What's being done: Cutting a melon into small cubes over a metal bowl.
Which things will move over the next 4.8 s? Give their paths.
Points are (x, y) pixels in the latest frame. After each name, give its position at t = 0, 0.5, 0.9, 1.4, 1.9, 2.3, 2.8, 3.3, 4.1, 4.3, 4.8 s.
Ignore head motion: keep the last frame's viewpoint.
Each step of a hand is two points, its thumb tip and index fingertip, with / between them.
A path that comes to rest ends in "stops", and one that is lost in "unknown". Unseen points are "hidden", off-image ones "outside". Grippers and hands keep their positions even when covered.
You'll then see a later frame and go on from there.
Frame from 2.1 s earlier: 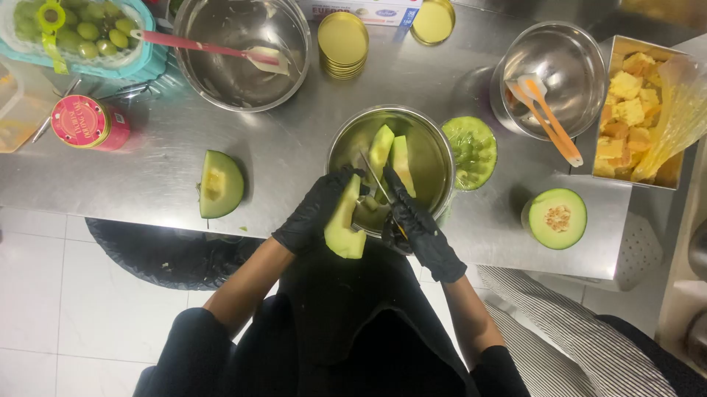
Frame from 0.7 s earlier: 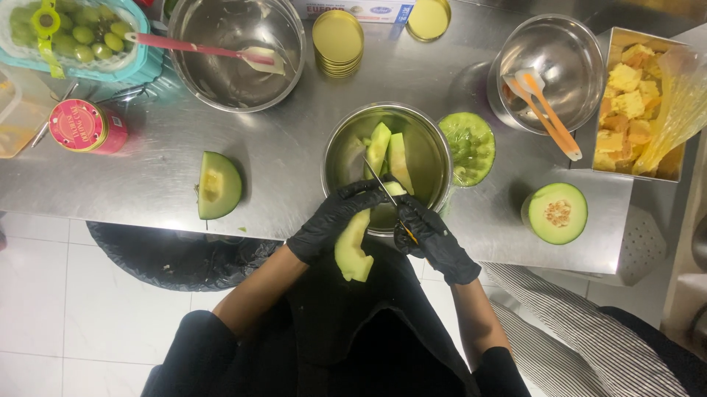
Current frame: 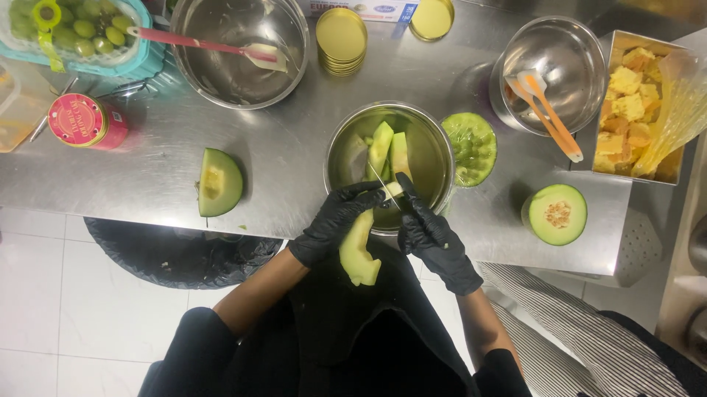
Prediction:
knife with orange handle: (395, 204) (384, 202) (380, 193) (402, 199) (378, 218) (370, 188) (399, 208) (406, 219) (388, 196) (386, 203) (382, 198)
peeled melon slice: (357, 247) (341, 238) (341, 238) (333, 210) (360, 215) (370, 222) (341, 226) (339, 247) (331, 241) (328, 233) (340, 247)
left hand: (377, 198)/(386, 190) (364, 188)/(372, 178) (363, 187)/(372, 188) (327, 152)/(348, 173) (354, 149)/(384, 156) (391, 185)/(396, 167) (379, 185)/(399, 192) (387, 204)/(404, 201) (362, 192)/(376, 192) (351, 184)/(363, 184) (372, 196)/(384, 191)
right hand: (406, 225)/(410, 192) (397, 223)/(397, 193) (382, 209)/(379, 171) (413, 198)/(401, 184) (396, 248)/(398, 215) (395, 227)/(395, 187) (410, 207)/(398, 227) (416, 212)/(404, 233) (401, 213)/(398, 179) (399, 215)/(390, 186) (387, 218)/(387, 178)

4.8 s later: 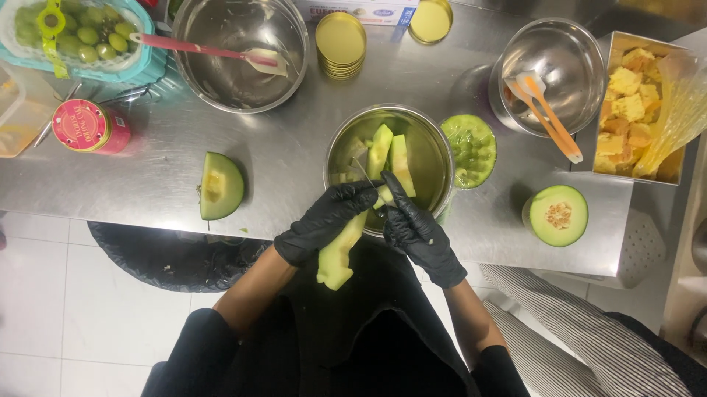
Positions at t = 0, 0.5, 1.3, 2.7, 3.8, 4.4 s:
knife with orange handle: (381, 198) (394, 225) (404, 205) (382, 191) stops
peeled melon slice: (340, 248) (336, 251) (353, 247) (340, 218) (360, 241) (361, 249)
left hand: (371, 198)/(384, 192) (371, 210)/(385, 214) (381, 202)/(395, 195) (346, 175)/(362, 168) (365, 188)/(378, 183) (372, 198)/(382, 191)
right hand: (387, 219)/(386, 179) (419, 234)/(396, 210) (416, 222)/(404, 200) (387, 206)/(385, 180) (390, 225)/(393, 199) (387, 223)/(387, 178)

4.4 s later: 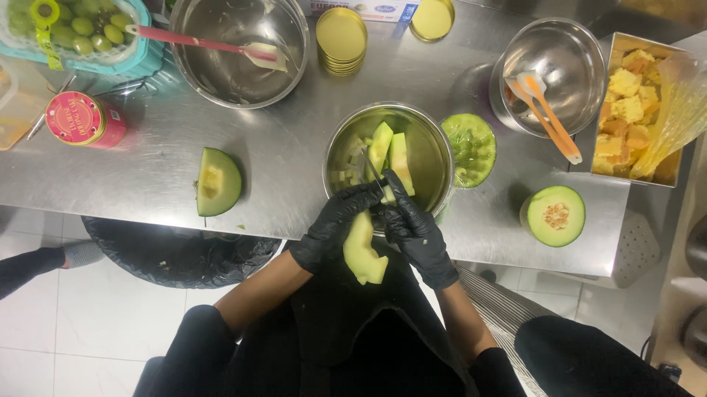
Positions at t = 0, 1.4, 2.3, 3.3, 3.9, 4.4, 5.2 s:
knife with orange handle: (386, 196) (393, 216) (396, 210) (387, 215) (385, 202) (404, 209) (402, 208)
peeled melon slice: (361, 249) (361, 253) (355, 238) (364, 252) (361, 252) (355, 236) (353, 177)
left hand: (373, 198)/(383, 192) (373, 204)/(380, 204) (370, 213)/(377, 194) (368, 196)/(378, 202) (371, 197)/(378, 192) (369, 191)/(363, 165) (372, 182)/(375, 170)
right hand: (387, 223)/(388, 178) (400, 230)/(398, 199) (403, 217)/(393, 200) (393, 233)/(393, 206) (384, 213)/(386, 183) (408, 209)/(400, 182) (409, 225)/(413, 189)

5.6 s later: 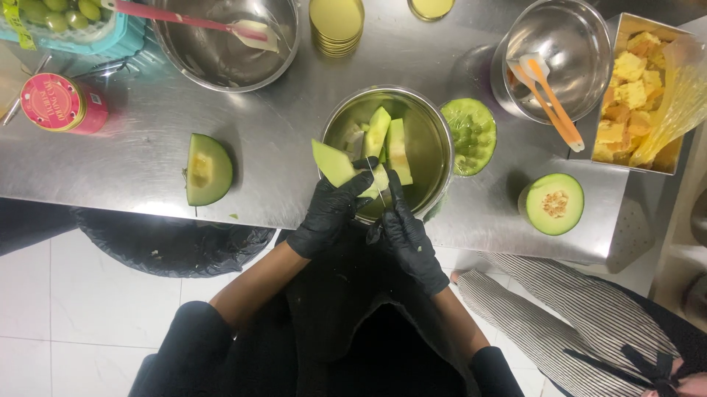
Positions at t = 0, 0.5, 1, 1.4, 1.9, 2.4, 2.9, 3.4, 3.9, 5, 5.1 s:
knife with orange handle: (384, 205) (394, 216) (396, 207) (385, 202) (382, 203) (380, 197) (400, 203) (389, 193) (390, 196) (378, 199) (378, 200)
peeled melon slice: (345, 171) (342, 175) (351, 177) (339, 173) (333, 169) (342, 172) (348, 159) (369, 189) (367, 191) (352, 185) (353, 185)
left hand: (367, 176)/(371, 163) (357, 189)/(370, 184) (370, 201)/(377, 189) (364, 192)/(367, 177) (362, 184)/(361, 169) (372, 196)/(372, 176) (366, 183)/(357, 152) (368, 172)/(376, 165) (374, 188)/(381, 175) (357, 180)/(363, 169) (360, 181)/(363, 168)
right hand: (387, 215)/(393, 180) (409, 235)/(394, 219) (432, 237)/(414, 202) (392, 223)/(394, 193) (387, 219)/(388, 185) (381, 213)/(383, 174) (407, 202)/(395, 196) (394, 204)/(397, 172) (395, 207)/(403, 170) (383, 217)/(384, 184) (384, 219)/(388, 185)

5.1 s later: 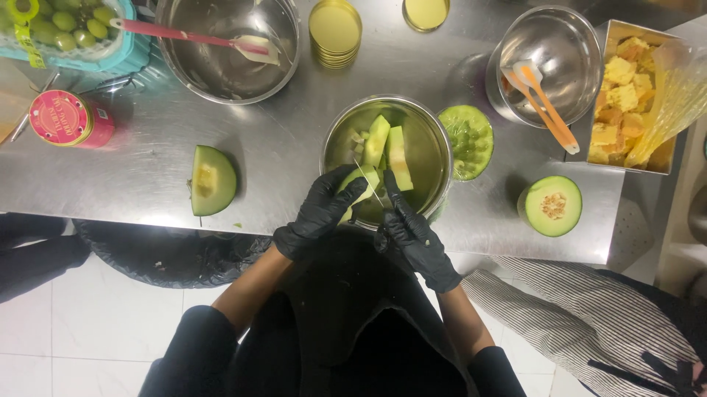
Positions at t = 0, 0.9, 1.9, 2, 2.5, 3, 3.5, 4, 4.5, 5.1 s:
knife with orange handle: (381, 204) (402, 211) (390, 205) (390, 204) (403, 203) (401, 206) (396, 200) (387, 202) (385, 197) (383, 183)
peeled melon slice: (356, 190) (367, 215) (366, 213) (366, 207) (354, 210) (362, 212) (358, 212) stops
left hand: (363, 186)/(365, 173) (383, 197)/(396, 186) (379, 204)/(386, 191) (379, 207)/(383, 193) (370, 193)/(374, 180) (376, 189)/(378, 179) (372, 187)/(377, 181) (363, 180)/(360, 169) (363, 185)/(356, 175) (366, 177)/(363, 176)
right hand: (387, 223)/(391, 189) (411, 212)/(391, 193) (394, 215)/(390, 184) (394, 216)/(388, 182) (412, 195)/(393, 200) (417, 201)/(386, 207) (408, 218)/(401, 189) (394, 215)/(387, 181) (386, 207)/(381, 178) (380, 199)/(385, 170)

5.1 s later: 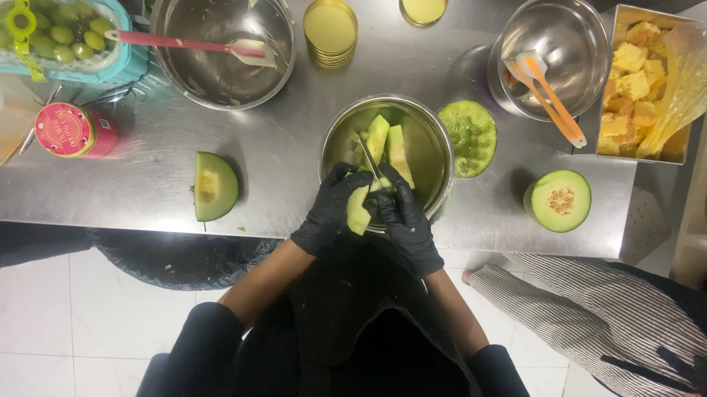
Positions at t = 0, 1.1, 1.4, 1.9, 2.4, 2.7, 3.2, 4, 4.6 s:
knife with orange handle: (381, 184) (387, 191) (412, 191) (390, 200) (394, 199) (423, 196) (400, 193) (395, 192) (398, 185)
peeled melon slice: (357, 208) (337, 207) (344, 189) (370, 192) (373, 199) (374, 158) (365, 144) stops
left hand: (364, 178)/(361, 176) (364, 186)/(364, 171) (345, 182)/(353, 159) (375, 185)/(382, 165) (373, 183)/(384, 173) (392, 176)/(394, 137) (385, 171)/(394, 157) (386, 183)/(390, 165) (390, 180)/(400, 163)
right hand: (378, 200)/(383, 170) (393, 200)/(387, 176) (420, 184)/(402, 169) (398, 215)/(397, 193) (399, 208)/(401, 174) (438, 191)/(415, 216) (408, 207)/(408, 178) (397, 204)/(403, 172) (398, 204)/(408, 176)

